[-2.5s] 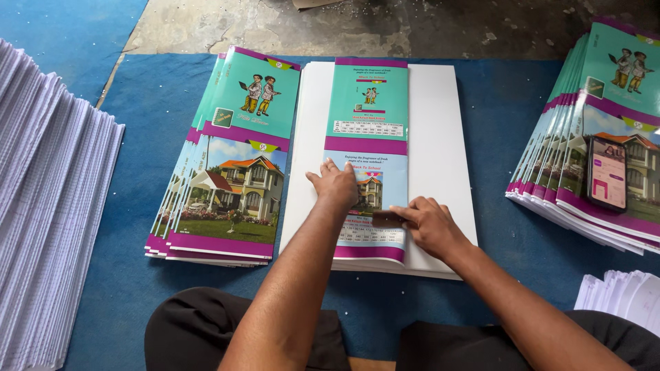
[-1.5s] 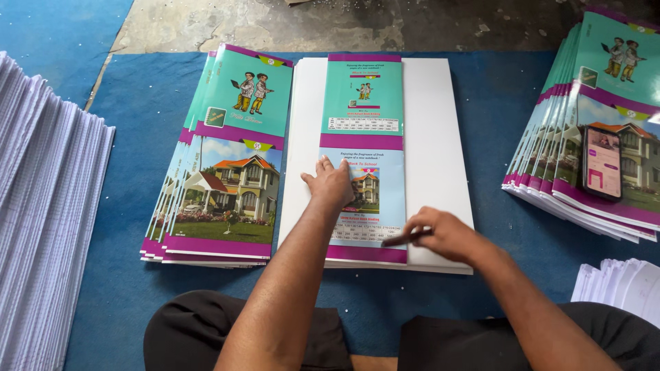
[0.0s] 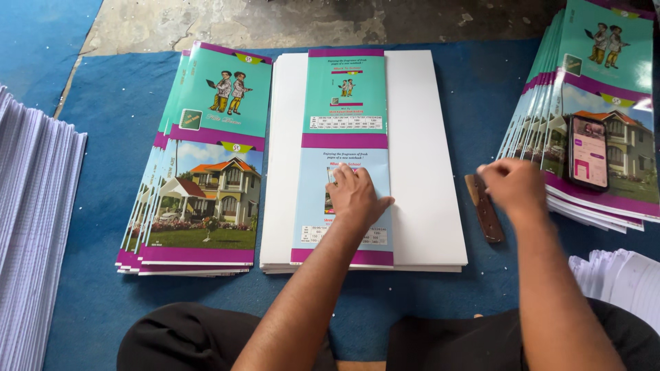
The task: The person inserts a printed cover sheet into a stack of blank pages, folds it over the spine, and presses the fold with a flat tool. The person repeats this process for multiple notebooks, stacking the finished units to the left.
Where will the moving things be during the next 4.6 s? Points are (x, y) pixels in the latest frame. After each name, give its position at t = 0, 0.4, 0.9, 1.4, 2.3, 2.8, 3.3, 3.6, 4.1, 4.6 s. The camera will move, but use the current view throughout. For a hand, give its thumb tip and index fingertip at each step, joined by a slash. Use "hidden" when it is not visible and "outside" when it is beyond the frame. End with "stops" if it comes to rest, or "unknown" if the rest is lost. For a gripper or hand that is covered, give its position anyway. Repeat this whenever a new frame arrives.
teal and purple printed cover sheet: (344, 158) (344, 155) (344, 153) (344, 153) (341, 152) (336, 150) (325, 123) (335, 133) (301, 149) (251, 152)
left hand: (390, 202)/(356, 175) (391, 201)/(358, 172) (391, 201)/(357, 171) (392, 201)/(358, 171) (388, 184)/(364, 152) (373, 179)/(370, 147) (340, 125)/(327, 93) (304, 127)/(297, 98) (266, 172)/(270, 157) (214, 179)/(203, 162)
right hand: (482, 170)/(484, 174) (629, 143)/(620, 136) (631, 157)/(618, 136) (626, 152)/(615, 133) (508, 132)/(493, 106) (447, 152)/(433, 126) (393, 167)/(388, 153) (384, 156)/(374, 157) (356, 188)/(357, 178) (349, 194)/(352, 181)

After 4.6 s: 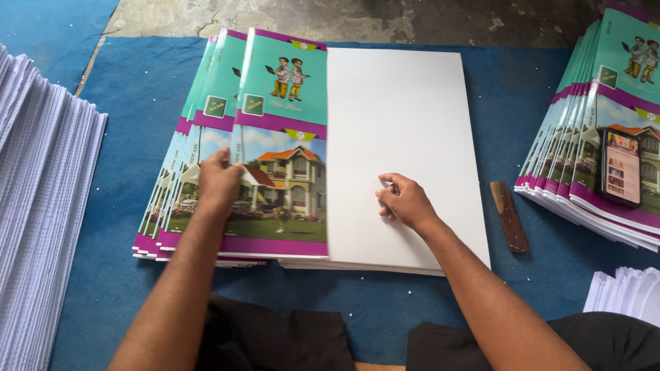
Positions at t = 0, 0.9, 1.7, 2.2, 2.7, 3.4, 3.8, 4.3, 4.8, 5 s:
teal and purple printed cover sheet: (278, 142) (244, 144) (239, 146) (227, 144) (190, 154) stops
pile of folded printed covers: (208, 147) (229, 152) (226, 155) (218, 152) (197, 161) stops
left hand: (239, 167)/(228, 149) (217, 181)/(156, 178) (205, 183)/(144, 184) (189, 185)/(160, 197) (152, 202)/(120, 213) (261, 177)/(256, 173) (322, 207)/(296, 187) (319, 214)/(293, 195) (318, 205)/(294, 195) (302, 192)/(286, 188)
right hand: (378, 193)/(380, 180) (380, 191)/(383, 178) (379, 188)/(382, 175) (380, 189)/(382, 175) (382, 190)/(385, 176) (402, 190)/(403, 174) (463, 207)/(479, 184) (465, 206)/(485, 201) (478, 196)/(483, 189) (483, 194)/(491, 184)

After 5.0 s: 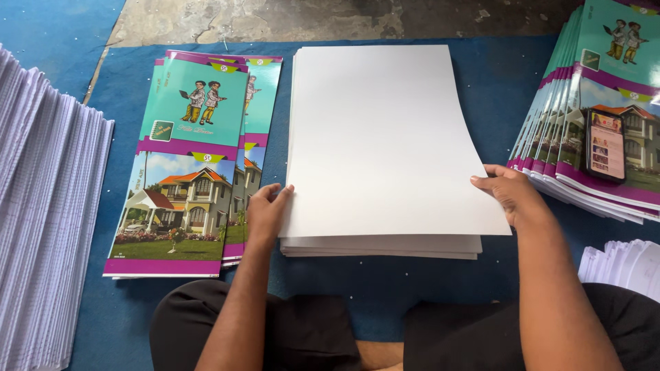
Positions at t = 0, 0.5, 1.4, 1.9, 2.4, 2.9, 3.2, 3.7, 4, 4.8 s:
teal and purple printed cover sheet: (384, 141) (388, 148) (383, 151) (385, 136) (369, 134) (367, 136) (366, 139) stops
left hand: (291, 189)/(277, 187) (308, 204)/(299, 187) (316, 206)/(309, 183) (339, 167)/(343, 179) (336, 169)/(338, 173) (332, 162)/(334, 171) (328, 174)/(305, 168) (329, 177)/(309, 168) (327, 176)/(307, 164) (325, 177)/(305, 161)
right hand: (471, 180)/(481, 170) (480, 179)/(490, 154) (406, 177)/(398, 149) (364, 201)/(359, 177) (364, 167)/(368, 139) (351, 146)/(364, 115) (348, 149)/(360, 117) (346, 152)/(357, 121) (345, 153)/(357, 123) unknown

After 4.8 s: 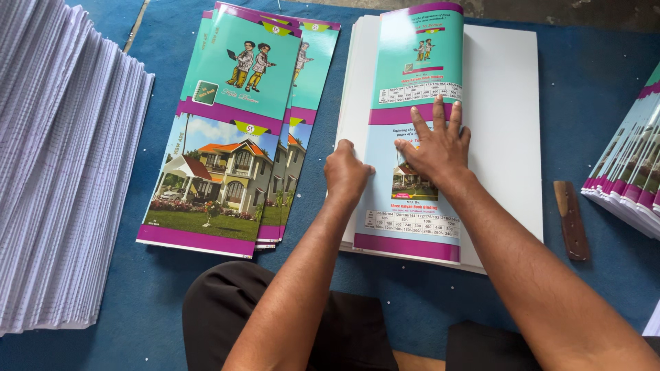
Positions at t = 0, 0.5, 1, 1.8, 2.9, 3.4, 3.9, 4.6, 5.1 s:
flat brown wooden folding tool: (571, 221) (571, 221) (571, 221) (571, 221) (571, 221) (571, 221) (573, 220) (576, 220) (548, 163)
left hand: (372, 168)/(351, 148) (371, 169)/(351, 146) (372, 169)/(350, 148) (366, 165)/(364, 137) (402, 179)/(397, 135) (405, 186)/(392, 136) (407, 189)/(395, 130) (400, 191)/(389, 129) (400, 191)/(388, 131)

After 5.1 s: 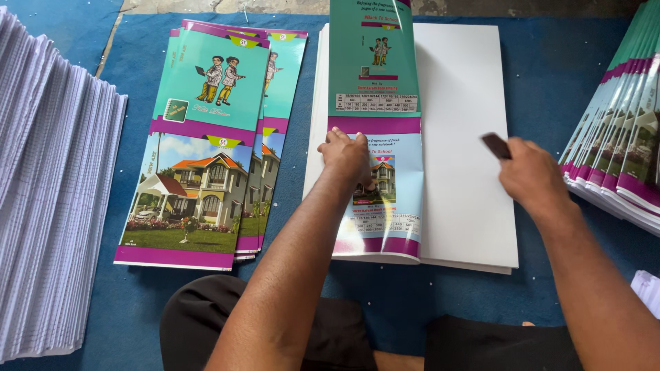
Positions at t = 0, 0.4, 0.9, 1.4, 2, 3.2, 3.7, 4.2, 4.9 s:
flat brown wooden folding tool: (506, 156) (426, 161) (414, 158) (412, 110) (418, 65) (418, 40) (415, 90) (415, 131) (423, 201)
left hand: (372, 191)/(358, 134) (370, 190)/(356, 139) (369, 187)/(357, 139) (368, 186)/(357, 135) (370, 169)/(360, 135) (369, 189)/(356, 137) (366, 166)/(359, 126) (369, 185)/(356, 129) (371, 186)/(357, 130)
right hand: (504, 163)/(505, 152) (430, 169)/(420, 146) (422, 165)/(411, 149) (420, 120)/(412, 105) (421, 76)/(420, 59) (419, 53)/(419, 36) (417, 103)/(411, 84) (416, 140)/(407, 122) (427, 206)/(408, 190)

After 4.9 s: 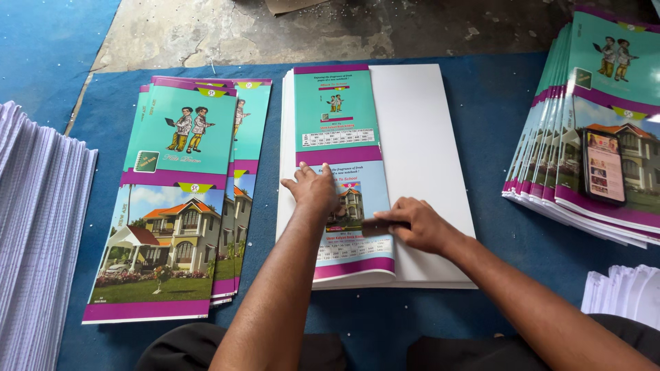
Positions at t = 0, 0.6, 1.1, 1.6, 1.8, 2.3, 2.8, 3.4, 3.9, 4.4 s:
flat brown wooden folding tool: (386, 226) (399, 265) (427, 228) (488, 213) (489, 221) hidden hidden hidden hidden hidden
teal and purple printed cover sheet: (340, 169) (344, 168) (342, 167) (341, 166) (335, 167) (311, 166) (279, 138) (212, 157) (187, 169) (187, 172)
left hand: (341, 215)/(324, 164) (341, 209)/(327, 170) (339, 207)/(339, 195) (397, 230)/(362, 187) (384, 229)/(358, 186) (347, 208)/(340, 178) (277, 189)/(274, 156) (160, 198)/(146, 168) (126, 225)/(134, 200) (167, 219)/(158, 211)
right hand: (392, 230)/(375, 217) (411, 264)/(386, 256) (427, 231)/(412, 212) (490, 207)/(490, 194) (483, 207)/(489, 197) (451, 213)/(469, 197) (451, 214)/(468, 200) (450, 208)/(469, 193) (437, 209)/(462, 199) (434, 210)/(472, 193)

